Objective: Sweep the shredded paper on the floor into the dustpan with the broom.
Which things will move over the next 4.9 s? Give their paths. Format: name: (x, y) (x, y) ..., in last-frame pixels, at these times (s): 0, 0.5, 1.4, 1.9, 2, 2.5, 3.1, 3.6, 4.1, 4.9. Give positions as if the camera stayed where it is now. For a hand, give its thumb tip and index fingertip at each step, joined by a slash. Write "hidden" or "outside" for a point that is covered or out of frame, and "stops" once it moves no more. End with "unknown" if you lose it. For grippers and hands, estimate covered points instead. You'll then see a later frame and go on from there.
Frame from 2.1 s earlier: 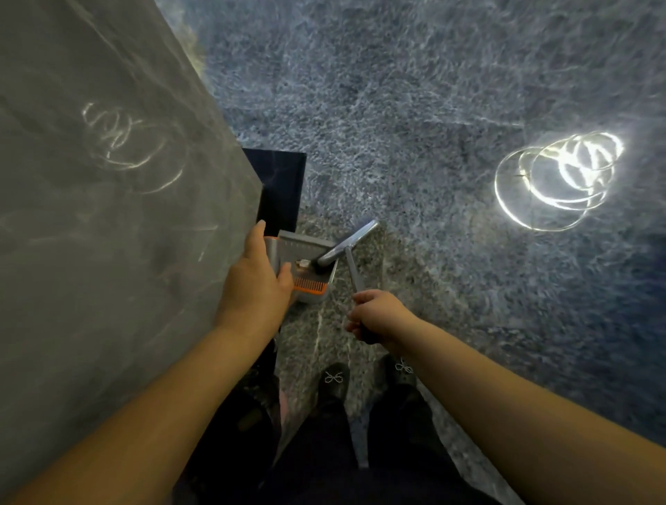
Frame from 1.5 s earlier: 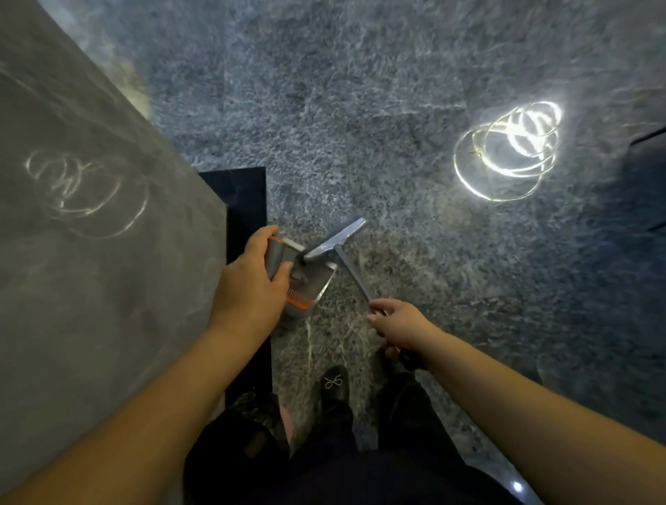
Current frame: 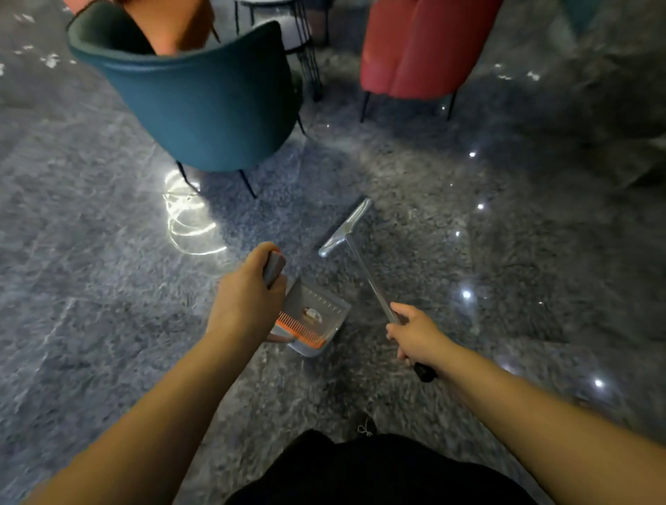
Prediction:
gray long-handled dustpan with orange comb: (311, 319) (393, 209) (531, 70) (568, 18) (573, 8) outside outside outside outside outside
gray broom with metal handle: (359, 255) (444, 192) (569, 94) (592, 46) (595, 39) (615, 12) outside outside outside outside
left hand: (281, 274)/(278, 253) (376, 166)/(379, 147) (523, 39)/(531, 22) outside outside outside outside outside outside outside
right hand: (390, 324)/(393, 301) (453, 250)/(455, 240) (575, 131)/(576, 130) (596, 79)/(599, 79) (599, 70)/(601, 70) (621, 38)/(621, 39) (645, 1)/(642, 4) outside outside outside

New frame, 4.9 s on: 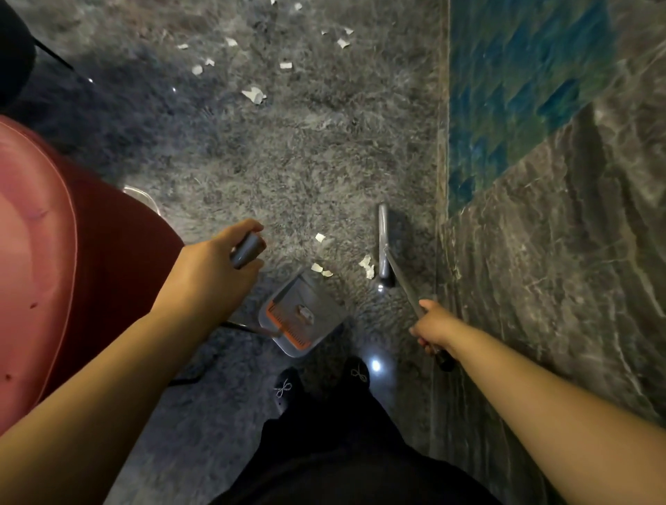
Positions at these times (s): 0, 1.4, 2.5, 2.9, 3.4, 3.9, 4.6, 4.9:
gray long-handled dustpan with orange comb: (302, 314) (225, 334) (208, 285) (201, 288) (190, 285) (235, 142) outside outside
gray broom with metal handle: (393, 266) (289, 316) (279, 229) (265, 269) (261, 245) (296, 147) (290, 8) outside
left hand: (261, 259)/(260, 224) (202, 271)/(204, 237) (173, 241)/(159, 233) (171, 233)/(156, 229) (153, 220)/(138, 219) (181, 86)/(165, 81) outside outside
right hand: (415, 331)/(411, 307) (328, 362)/(331, 340) (312, 244)/(315, 242) (317, 278)/(314, 267) (315, 270)/(315, 256) (336, 176)/(335, 169) (325, 31)/(323, 34) outside

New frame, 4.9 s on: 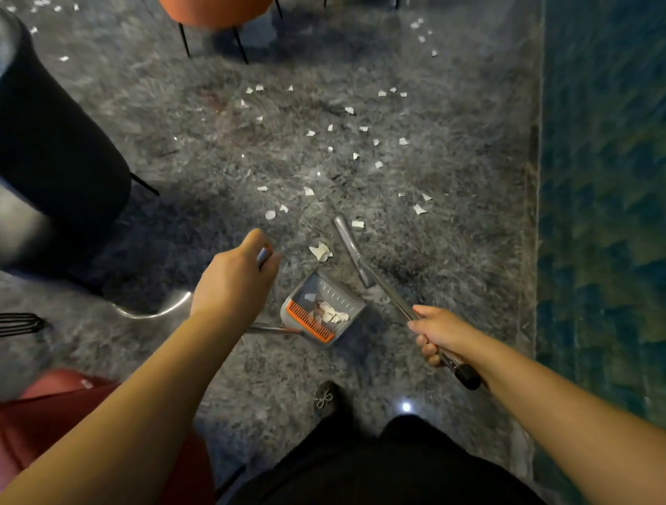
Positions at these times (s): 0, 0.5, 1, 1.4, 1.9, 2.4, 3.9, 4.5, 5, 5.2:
gray long-handled dustpan with orange comb: (323, 309) (293, 197) (279, 167) (265, 161) (253, 164) (283, 136) (340, 75) (413, 65) (433, 54) (431, 56)
gray broom with metal handle: (375, 276) (349, 194) (332, 168) (320, 181) (292, 193) (340, 147) (375, 106) (467, 96) (457, 105) (440, 102)
left hand: (275, 252)/(263, 259) (258, 157)/(248, 160) (257, 131)/(248, 131) (250, 131)/(239, 129) (245, 126)/(236, 127) (269, 106)/(261, 103) (340, 45)/(333, 43) (414, 37)/(408, 35) (438, 25)/(430, 24) (432, 30)/(426, 27)
right hand: (409, 323)/(405, 309) (378, 222)/(380, 216) (358, 186)/(355, 186) (344, 196)/(346, 197) (326, 206)/(328, 204) (360, 173)/(358, 166) (397, 132)/(394, 122) (481, 117)/(475, 117) (476, 125)/(471, 123) (466, 119)/(460, 119)

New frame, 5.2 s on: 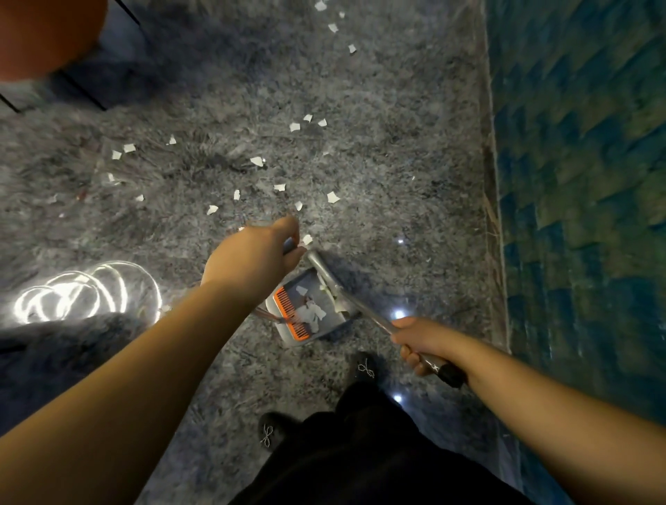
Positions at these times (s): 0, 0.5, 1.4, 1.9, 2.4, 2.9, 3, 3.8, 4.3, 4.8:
gray long-handled dustpan with orange comb: (308, 306) (234, 351) outside outside outside outside outside outside outside outside
gray broom with metal handle: (351, 298) (302, 315) (127, 333) (103, 319) (66, 374) (6, 446) (6, 443) outside outside outside
round white paper scrap: (178, 348) (178, 348) (178, 348) (178, 348) (178, 348) (178, 348) (178, 348) outside outside hidden
left hand: (302, 245)/(289, 241) (199, 309)/(182, 303) outside outside outside outside outside outside outside outside
right hand: (394, 339)/(385, 332) (348, 358)/(340, 342) (163, 350)/(175, 326) (134, 327)/(147, 316) (101, 384)/(116, 363) (51, 448)/(76, 417) (51, 447)/(78, 415) (15, 456)/(38, 424) outside/(18, 453) outside/(4, 473)

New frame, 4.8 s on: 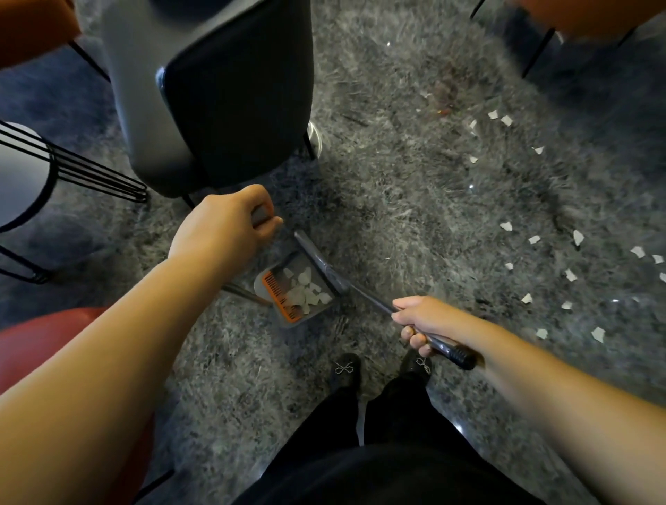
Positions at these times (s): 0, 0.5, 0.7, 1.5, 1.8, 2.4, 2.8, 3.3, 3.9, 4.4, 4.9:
gray long-handled dustpan with orange comb: (297, 288) (365, 270) (379, 267) (409, 275) (478, 294) outside outside outside outside outside outside
gray broom with metal handle: (343, 281) (424, 251) (434, 251) (464, 268) (533, 311) outside outside outside outside outside outside
left hand: (279, 216)/(265, 213) (360, 204)/(344, 199) (397, 195)/(380, 191) (423, 198)/(407, 193) (509, 220)/(494, 208) outside outside outside outside outside outside
right hand: (394, 317)/(393, 301) (455, 295)/(458, 280) (458, 289)/(461, 275) (495, 320)/(494, 304) (552, 368)/(554, 352) outside outside outside outside outside outside

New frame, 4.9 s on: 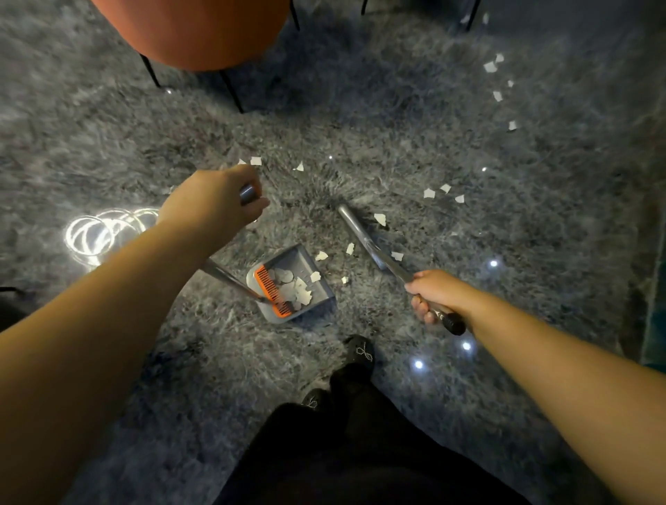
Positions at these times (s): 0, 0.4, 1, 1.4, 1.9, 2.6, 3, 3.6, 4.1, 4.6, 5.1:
gray long-handled dustpan with orange comb: (290, 283) (267, 259) (249, 248) (337, 235) (435, 227) (451, 215) (420, 207) (357, 164) (330, 146) (337, 143) (362, 130)
gray broom with metal handle: (378, 253) (336, 252) (307, 248) (412, 250) (524, 267) (482, 259) (432, 237) (436, 190) (380, 187) (377, 172) (430, 156)
left hand: (267, 199)/(252, 196) (267, 180)/(251, 177) (264, 175)/(252, 170) (348, 165)/(341, 155) (464, 158)/(458, 149) (474, 153)/(470, 143) (432, 146)/(428, 135) (359, 94)/(350, 86) (346, 75)/(334, 68) (339, 73)/(327, 67) (356, 58)/(343, 53)
right hand: (406, 288)/(402, 287) (364, 286)/(362, 283) (349, 302)/(343, 293) (433, 308)/(427, 297) (538, 321)/(535, 317) (495, 310)/(497, 305) (458, 283)/(452, 277) (450, 233)/(449, 225) (404, 220)/(401, 218) (415, 209)/(412, 204) (457, 190)/(450, 185)

